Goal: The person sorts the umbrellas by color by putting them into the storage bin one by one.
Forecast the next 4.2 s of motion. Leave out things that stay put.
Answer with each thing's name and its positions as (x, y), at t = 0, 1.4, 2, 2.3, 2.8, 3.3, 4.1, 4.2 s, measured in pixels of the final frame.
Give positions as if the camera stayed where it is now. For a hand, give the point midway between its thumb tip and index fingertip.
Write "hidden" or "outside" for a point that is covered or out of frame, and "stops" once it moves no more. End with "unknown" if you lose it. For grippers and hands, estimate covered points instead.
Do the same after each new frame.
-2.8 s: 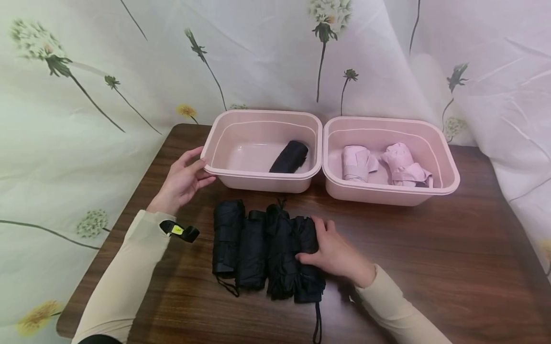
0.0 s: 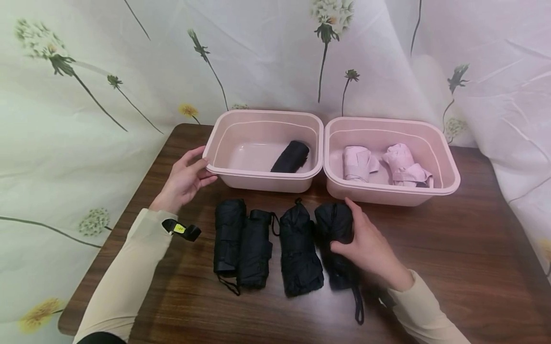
black folded umbrella: (337, 245) (358, 180) (336, 147) (320, 142) (305, 142) (298, 141) (293, 142) (292, 142)
right hand: (327, 220) (352, 166) (327, 140) (315, 137) (300, 136) (293, 137) (288, 138) (288, 139)

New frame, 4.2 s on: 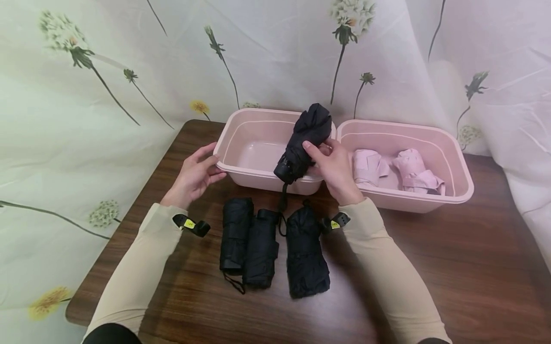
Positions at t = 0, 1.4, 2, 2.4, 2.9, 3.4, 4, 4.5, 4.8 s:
black folded umbrella: (303, 142) (257, 149) stops
right hand: (300, 139) (318, 152) (324, 173) (311, 201) (294, 226) (288, 234) stops

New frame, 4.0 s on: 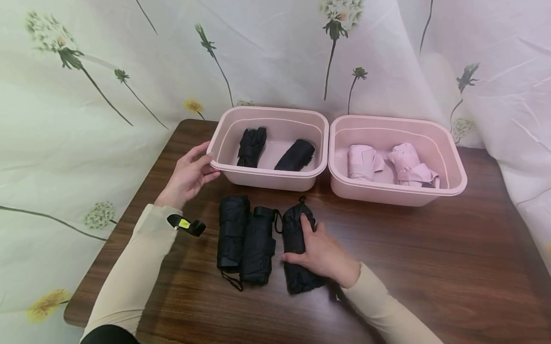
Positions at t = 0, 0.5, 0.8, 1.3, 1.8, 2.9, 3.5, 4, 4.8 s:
black folded umbrella: (302, 248) (302, 248) (303, 248) (302, 246) (306, 238) (319, 214) (329, 190) (333, 160) (316, 136)
right hand: (281, 233) (284, 233) (284, 233) (287, 230) (294, 220) (307, 204) (319, 186) (323, 160) (306, 134)

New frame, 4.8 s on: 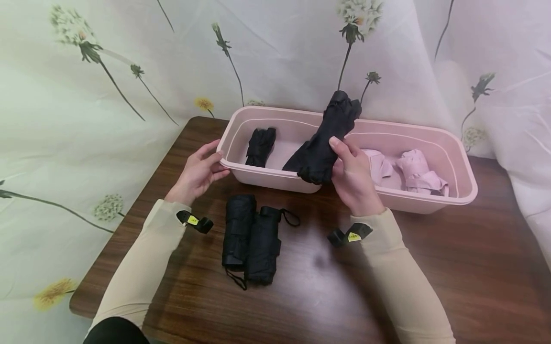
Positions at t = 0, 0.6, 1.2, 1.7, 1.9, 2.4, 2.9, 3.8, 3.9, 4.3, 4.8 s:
black folded umbrella: (329, 139) (316, 135) (312, 135) (281, 152) stops
black folded umbrella: (264, 246) (264, 246) (264, 246) (264, 246) (264, 246) (264, 246) (264, 246) (264, 246) (264, 246) (266, 247) (282, 244)
right hand: (319, 136) (308, 136) (304, 134) (303, 139) (305, 142) (317, 144) (303, 168) (241, 236) (241, 237) (244, 244) (260, 248)

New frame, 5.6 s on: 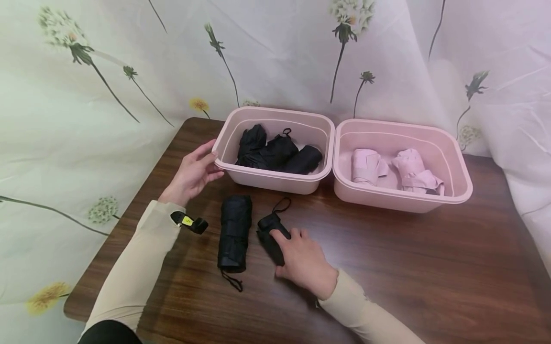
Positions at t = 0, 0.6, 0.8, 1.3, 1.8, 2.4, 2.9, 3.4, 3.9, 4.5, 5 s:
black folded umbrella: (281, 247) (280, 248) (281, 248) (282, 245) (291, 232) (300, 217) (306, 200) (319, 182) (324, 162) (315, 149) (311, 144)
right hand: (263, 251) (263, 250) (265, 248) (270, 241) (278, 228) (285, 215) (293, 203) (306, 186) (310, 165) (307, 148) (305, 137)

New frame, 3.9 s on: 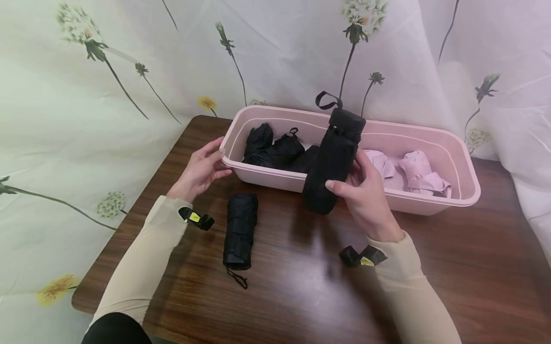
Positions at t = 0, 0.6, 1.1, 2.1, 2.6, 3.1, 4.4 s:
black folded umbrella: (333, 161) (324, 149) (319, 144) (302, 150) stops
right hand: (319, 164) (316, 147) (314, 137) (319, 149) (288, 169) (240, 211) (218, 227)

